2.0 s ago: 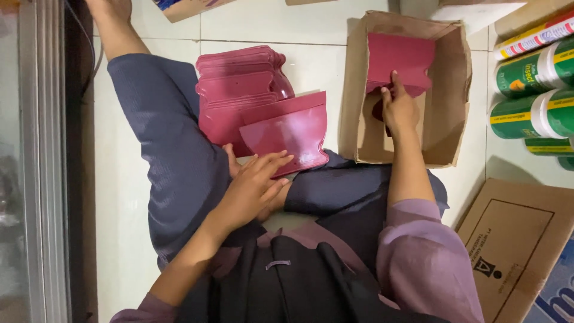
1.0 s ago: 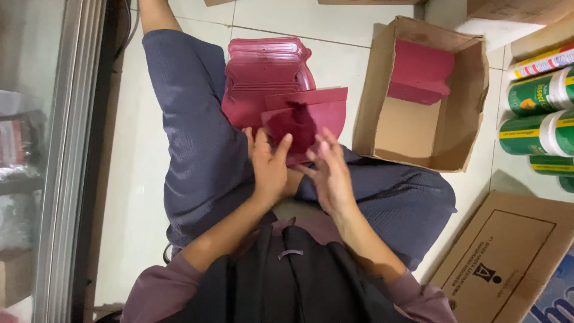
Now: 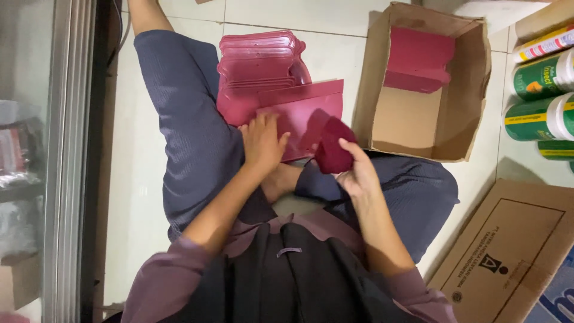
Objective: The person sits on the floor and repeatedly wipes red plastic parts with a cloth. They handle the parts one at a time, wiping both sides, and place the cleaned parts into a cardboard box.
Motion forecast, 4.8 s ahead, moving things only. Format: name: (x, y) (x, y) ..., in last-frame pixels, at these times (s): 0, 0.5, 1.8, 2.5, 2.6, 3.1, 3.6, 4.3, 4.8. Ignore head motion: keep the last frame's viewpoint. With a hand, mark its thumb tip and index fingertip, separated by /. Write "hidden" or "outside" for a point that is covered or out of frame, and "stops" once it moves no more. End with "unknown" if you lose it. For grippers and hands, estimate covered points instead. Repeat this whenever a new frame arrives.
dark red cloth: (333, 146) (368, 140) (359, 137) (273, 127) (270, 122) (314, 80) (357, 101) (273, 117) (297, 94)
red plastic part: (300, 124) (300, 124) (288, 83) (301, 127) (304, 127) (293, 146) (285, 138) (297, 122) (284, 138)
left hand: (288, 134)/(277, 116) (283, 142)/(253, 114) (267, 99)/(264, 95) (272, 112)/(243, 125) (271, 115)/(242, 125) (274, 130)/(248, 125) (259, 102)/(281, 109) (259, 128)/(238, 123) (255, 124)/(252, 121)
right hand: (336, 138)/(332, 136) (367, 136)/(369, 136) (365, 127)/(367, 124) (272, 147)/(273, 118) (272, 143)/(270, 115) (309, 110)/(310, 83) (396, 96)/(395, 74) (269, 149)/(268, 119) (287, 123)/(287, 95)

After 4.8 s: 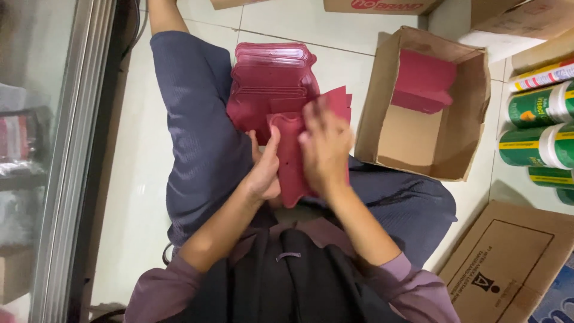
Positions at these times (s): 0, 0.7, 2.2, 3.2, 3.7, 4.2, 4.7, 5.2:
dark red cloth: (316, 106) (277, 120) (345, 173) (305, 103) (327, 105) (325, 103) (298, 146) (374, 159)
red plastic part: (303, 148) (321, 143) (294, 109) (329, 130) (309, 123) (307, 118) (297, 99) (316, 118)
left hand: (271, 132)/(264, 128) (262, 123)/(299, 124) (236, 94)/(270, 90) (294, 139)/(291, 126) (279, 131)/(253, 129) (277, 126)/(254, 131) (256, 110)/(280, 105) (273, 118)/(267, 119)
right hand: (304, 133)/(306, 106) (275, 159)/(272, 129) (369, 144)/(348, 143) (292, 131)/(293, 107) (311, 136)/(320, 111) (308, 132)/(317, 108) (296, 173)/(291, 150) (386, 138)/(368, 133)

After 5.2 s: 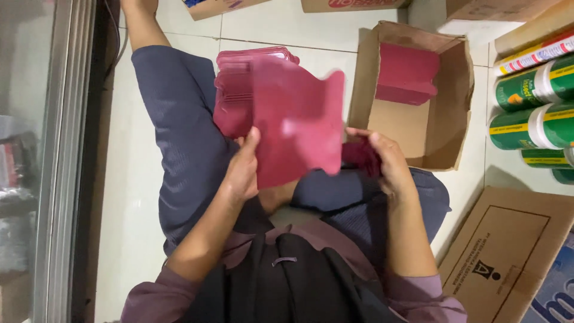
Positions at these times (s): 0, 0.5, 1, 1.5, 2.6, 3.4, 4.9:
dark red cloth: (361, 156) (337, 157) (377, 143) hidden (396, 108) (359, 128) (331, 100)
red plastic part: (296, 121) (330, 138) (339, 123) (435, 73) (409, 70) (405, 76) (405, 76)
red plastic part: hidden (275, 132) (275, 132) (275, 132) (275, 132) (308, 109) (298, 137)
left hand: (254, 124)/(251, 125) (317, 166)/(303, 146) (297, 146)/(294, 126) (296, 173)/(302, 134) (295, 172)/(303, 138) (268, 124)/(273, 116) (246, 128)/(234, 142)
right hand: (370, 134)/(352, 130) (324, 151)/(324, 148) (376, 133)/(377, 124) (431, 92)/(439, 91) (395, 105)/(406, 84) (346, 118)/(353, 99) (305, 133)/(318, 105)

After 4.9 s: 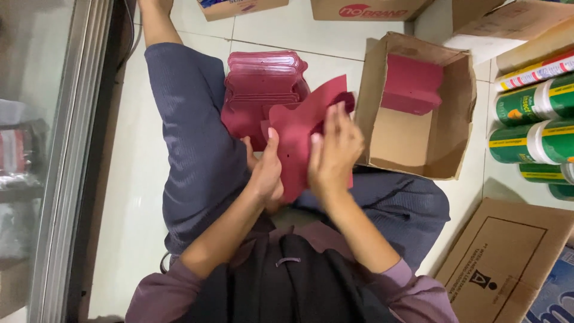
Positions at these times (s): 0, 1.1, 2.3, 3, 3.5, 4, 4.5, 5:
dark red cloth: (342, 104) (331, 173) (356, 81) (286, 129) (320, 128) (334, 127) (317, 171) (452, 127)
red plastic part: (305, 139) (269, 199) (311, 146) (310, 108) (289, 105) (269, 100) (308, 92) (462, 82)
left hand: (256, 127)/(242, 141) (270, 144)/(298, 145) (276, 127)/(268, 120) (265, 98)/(296, 107) (246, 96)/(286, 91) (223, 95)/(255, 85) (289, 123)/(285, 125) (312, 164)/(315, 151)
right hand: (315, 135)/(329, 108) (354, 209)/(330, 193) (355, 110)/(357, 83) (284, 147)/(297, 121) (317, 150)/(320, 128) (338, 146)/(336, 129) (325, 151)/(314, 147) (473, 118)/(464, 127)

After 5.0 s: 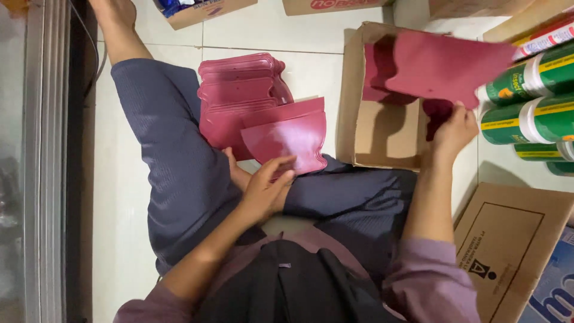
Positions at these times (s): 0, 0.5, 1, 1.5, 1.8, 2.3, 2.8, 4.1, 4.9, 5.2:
dark red cloth: (438, 115) (383, 105) (382, 98) (389, 98) (392, 128) (355, 156) (304, 160) (258, 133) (385, 120) (262, 154)
red plastic part: (444, 67) (398, 68) (396, 65) (392, 76) stops
red plastic part: (287, 142) (287, 142) (287, 142) (287, 142) (287, 142) (279, 137) (274, 182) (307, 143) (288, 157) (284, 140)
left hand: (292, 173)/(295, 158) (283, 176)/(285, 162) (289, 181)/(292, 166) (284, 162)/(276, 141) (291, 182)/(298, 134) (289, 170)/(295, 150) (271, 161)/(277, 153) (262, 153)/(222, 155) (252, 149)/(222, 150) (231, 137)/(221, 156)
right hand: (459, 104)/(450, 114) (385, 95)/(402, 78) (385, 88)/(387, 81) (404, 86)/(403, 83) (402, 113)/(396, 113) (372, 141)/(366, 139) (284, 195)/(291, 142) (257, 167)/(244, 140) (405, 120)/(411, 93) (256, 190)/(247, 162)

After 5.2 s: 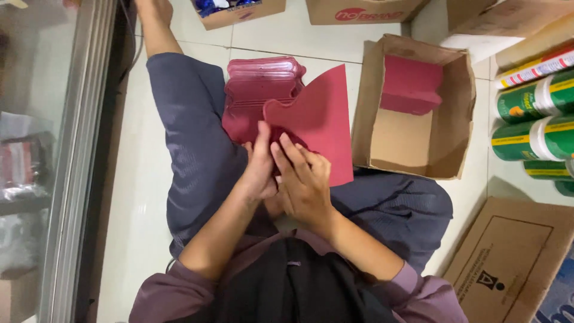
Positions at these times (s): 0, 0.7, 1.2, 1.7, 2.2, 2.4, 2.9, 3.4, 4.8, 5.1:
dark red cloth: (289, 141) (296, 113) (338, 118) (293, 152) (350, 161) (345, 180) (289, 146) (297, 99) (277, 132) (278, 148)
red plastic part: (316, 124) (333, 137) (297, 120) (290, 108) (273, 107) (304, 118) (314, 118) (322, 128) (315, 119) (301, 106)
left hand: (262, 123)/(244, 145) (268, 121)/(292, 121) (252, 112)/(297, 110) (233, 105)/(278, 101) (209, 105)/(256, 95) (248, 106)/(283, 102) (278, 131)/(245, 143) (279, 157)/(288, 145) (268, 151)/(248, 148) (256, 131)/(245, 143)
right hand: (280, 175)/(274, 148) (293, 142)/(290, 112) (329, 144)/(333, 118) (297, 177)/(293, 155) (363, 144)/(351, 135) (344, 154)/(349, 142) (294, 160)/(286, 149) (301, 128)/(291, 103) (270, 166)/(280, 133) (281, 175)/(271, 156)

